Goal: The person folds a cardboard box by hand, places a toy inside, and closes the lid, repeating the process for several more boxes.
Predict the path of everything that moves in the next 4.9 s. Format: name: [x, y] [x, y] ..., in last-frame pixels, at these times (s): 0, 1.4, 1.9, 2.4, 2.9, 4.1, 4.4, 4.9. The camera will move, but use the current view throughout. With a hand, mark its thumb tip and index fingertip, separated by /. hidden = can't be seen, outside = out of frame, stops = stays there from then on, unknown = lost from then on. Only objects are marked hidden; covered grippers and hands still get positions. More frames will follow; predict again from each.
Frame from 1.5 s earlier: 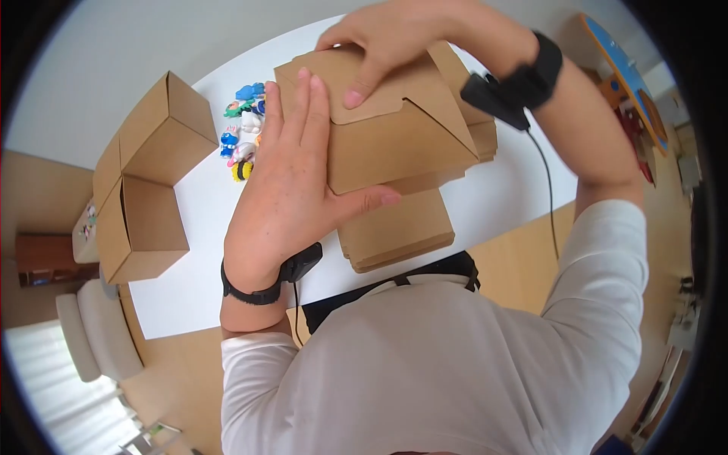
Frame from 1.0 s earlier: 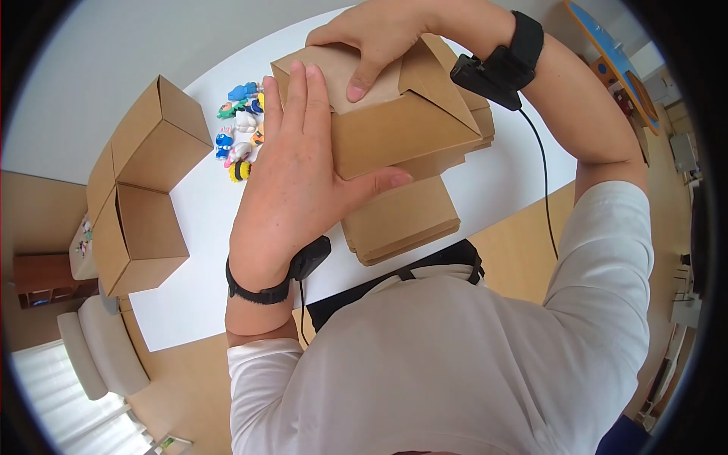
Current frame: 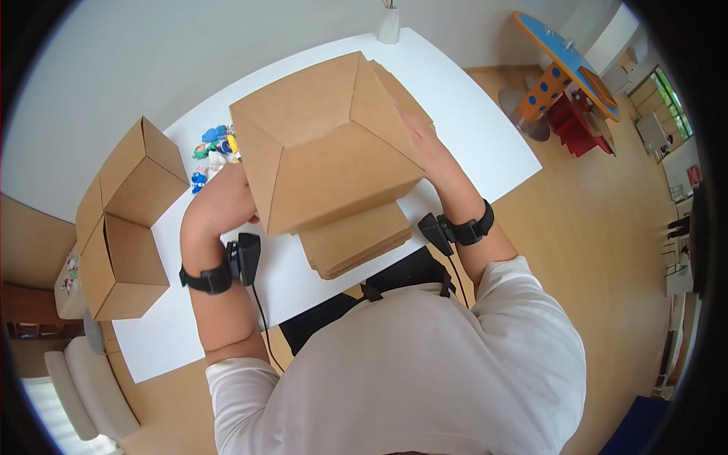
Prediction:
brown cardboard box: [328, 148] [330, 119] [334, 113] [330, 120] [319, 120] [322, 119] [330, 128] [312, 132]
teal toy figure: hidden [244, 198] [237, 195] [230, 193] [309, 100] [348, 150] [354, 157] [354, 157]
left hand: [273, 183]/[268, 187] [200, 180]/[196, 179] [254, 208]/[239, 181] [243, 199]/[229, 173] [347, 115]/[360, 65] [235, 96]/[264, 81] [242, 94]/[271, 82] [257, 103]/[240, 78]
right hand: [389, 101]/[367, 111] [375, 85]/[368, 83] [373, 83]/[368, 83] [371, 83]/[359, 86] [380, 78]/[361, 84] [374, 85]/[348, 72] [364, 95]/[345, 76] [338, 69]/[317, 44]

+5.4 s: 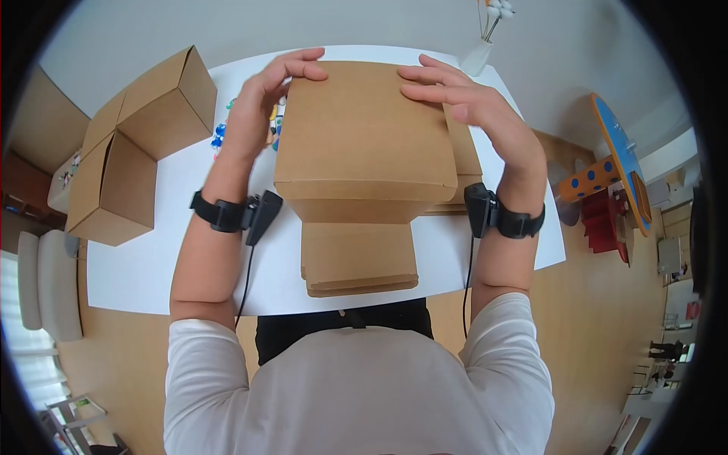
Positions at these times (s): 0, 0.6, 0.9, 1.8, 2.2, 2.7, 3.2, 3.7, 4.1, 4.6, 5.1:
brown cardboard box: [364, 142] [365, 149] [363, 152] [361, 161] [375, 154] [368, 140] [127, 79] [98, 105] [98, 115] [83, 104] [83, 104]
left hand: [292, 72]/[321, 70] [335, 193]/[368, 108] [332, 187]/[369, 124] [312, 198]/[361, 154] [321, 212]/[371, 167] [319, 249]/[271, 120] [17, 162]/[35, 116] [43, 115]/[56, 108] [44, 115]/[46, 120] [168, 102]/[185, 73] [295, 139]/[289, 132]
right hand: [445, 119]/[410, 91] [419, 190]/[384, 103] [416, 179]/[378, 108] [393, 212]/[363, 112] [404, 219]/[374, 115] [385, 229]/[396, 171] [92, 125]/[101, 72] [81, 112]/[74, 65] [106, 108]/[96, 60] [358, 77]/[367, 38] [464, 125]/[470, 113]

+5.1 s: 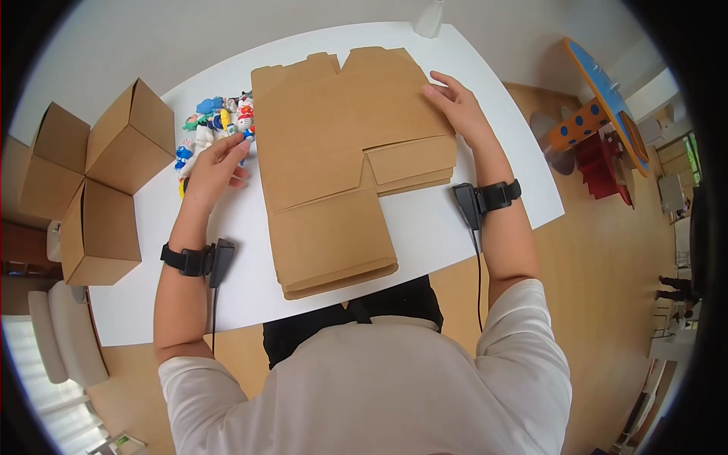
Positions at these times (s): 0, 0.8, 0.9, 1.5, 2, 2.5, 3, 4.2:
brown cardboard box: [341, 148] [325, 138] [328, 135] [404, 55] [375, 63] [323, 20] [298, 82] [288, 110]
left hand: [247, 144]/[243, 138] [246, 120]/[244, 104] [246, 121]/[242, 106] [301, 71]/[286, 51] [204, 63]/[228, 44] [223, 142]/[219, 120] [207, 187]/[126, 75] [195, 129]/[161, 41]
right hand: [425, 87]/[430, 75] [406, 130]/[414, 67] [409, 118]/[414, 68] [452, 80]/[451, 58] [455, 73]/[433, 53] [530, 13]/outside outside [423, 27]/outside

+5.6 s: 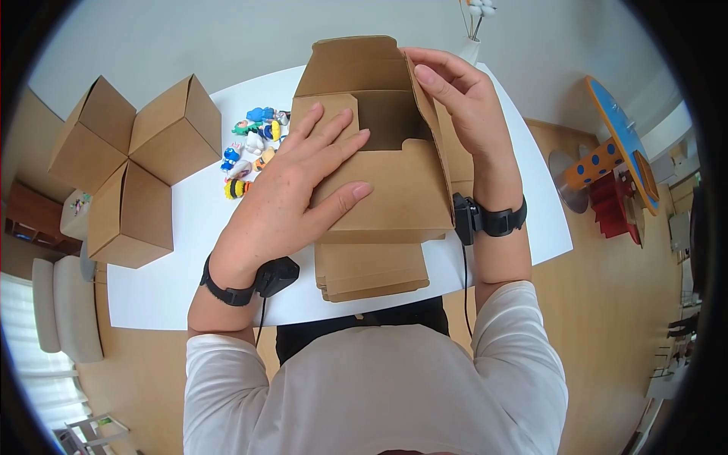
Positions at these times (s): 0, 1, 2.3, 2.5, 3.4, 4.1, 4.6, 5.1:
brown cardboard box: [373, 154] [374, 154] [377, 179] [377, 178] [380, 177] [385, 172] [372, 142] [375, 145]
left hand: [356, 189]/[366, 135] [362, 203]/[368, 152] [346, 157]/[340, 114] [339, 158]/[338, 115] [322, 125]/[299, 94] [271, 228]/[268, 145] [302, 158]/[300, 117] [305, 152]/[305, 135]
right hand: [416, 71]/[402, 53] [373, 63]/[381, 57] [368, 159]/[342, 108] [371, 158]/[353, 110] [464, 122]/[442, 121] [485, 145]/[458, 117] [485, 113]/[463, 115] [461, 122]/[453, 98]

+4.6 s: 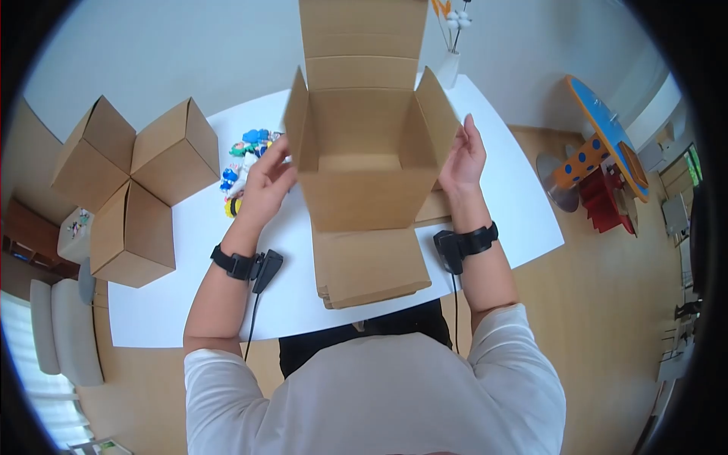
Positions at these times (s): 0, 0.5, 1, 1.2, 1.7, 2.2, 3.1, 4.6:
brown cardboard box: [364, 154] [367, 157] [372, 158] [367, 157] [353, 166] [365, 158] [363, 154] [359, 169]
yellow-haired toy figure in orange: [233, 206] [233, 206] [241, 205] [253, 202] [245, 195] [303, 195] [332, 170] hidden
left hand: [299, 172]/[296, 134] [301, 168]/[301, 152] [239, 205]/[244, 194] [245, 206]/[247, 196] [248, 196]/[243, 183] [297, 209]/[295, 165] [257, 100]/[250, 76] [299, 118]/[299, 105]
right hand: [466, 119]/[446, 123] [444, 128]/[436, 108] [438, 137]/[430, 121] [434, 136]/[426, 119] [403, 184]/[423, 130] [441, 87]/[433, 67] [455, 53]/[447, 65] [373, 105]/[361, 95]

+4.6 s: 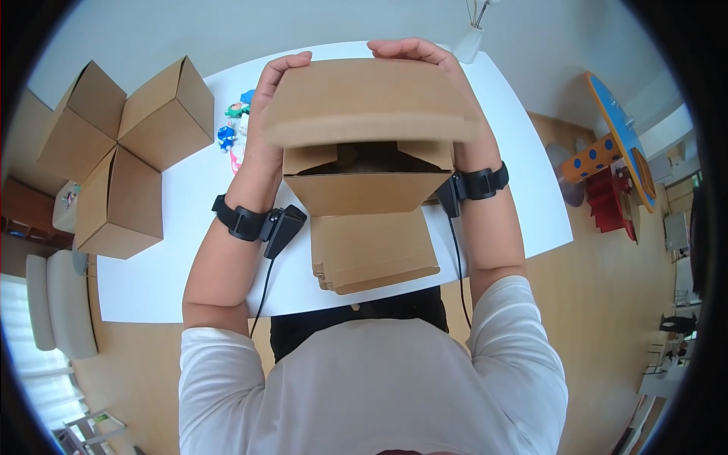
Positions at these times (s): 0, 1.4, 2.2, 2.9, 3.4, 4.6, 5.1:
brown cardboard box: [370, 136] [370, 146] [370, 141] [380, 145] [352, 148] [85, 115] [110, 149]
left hand: [304, 75]/[305, 61] [337, 199]/[343, 116] [330, 173]/[343, 142] [338, 182]/[339, 155] [348, 179]/[339, 139] [80, 125]/[56, 114] [71, 121]/[68, 104]
right hand: [392, 66]/[378, 54] [403, 179]/[399, 107] [408, 168]/[407, 116] [395, 200]/[380, 140] [403, 190]/[458, 103] [139, 89]/[151, 51] [285, 86]/[294, 41]

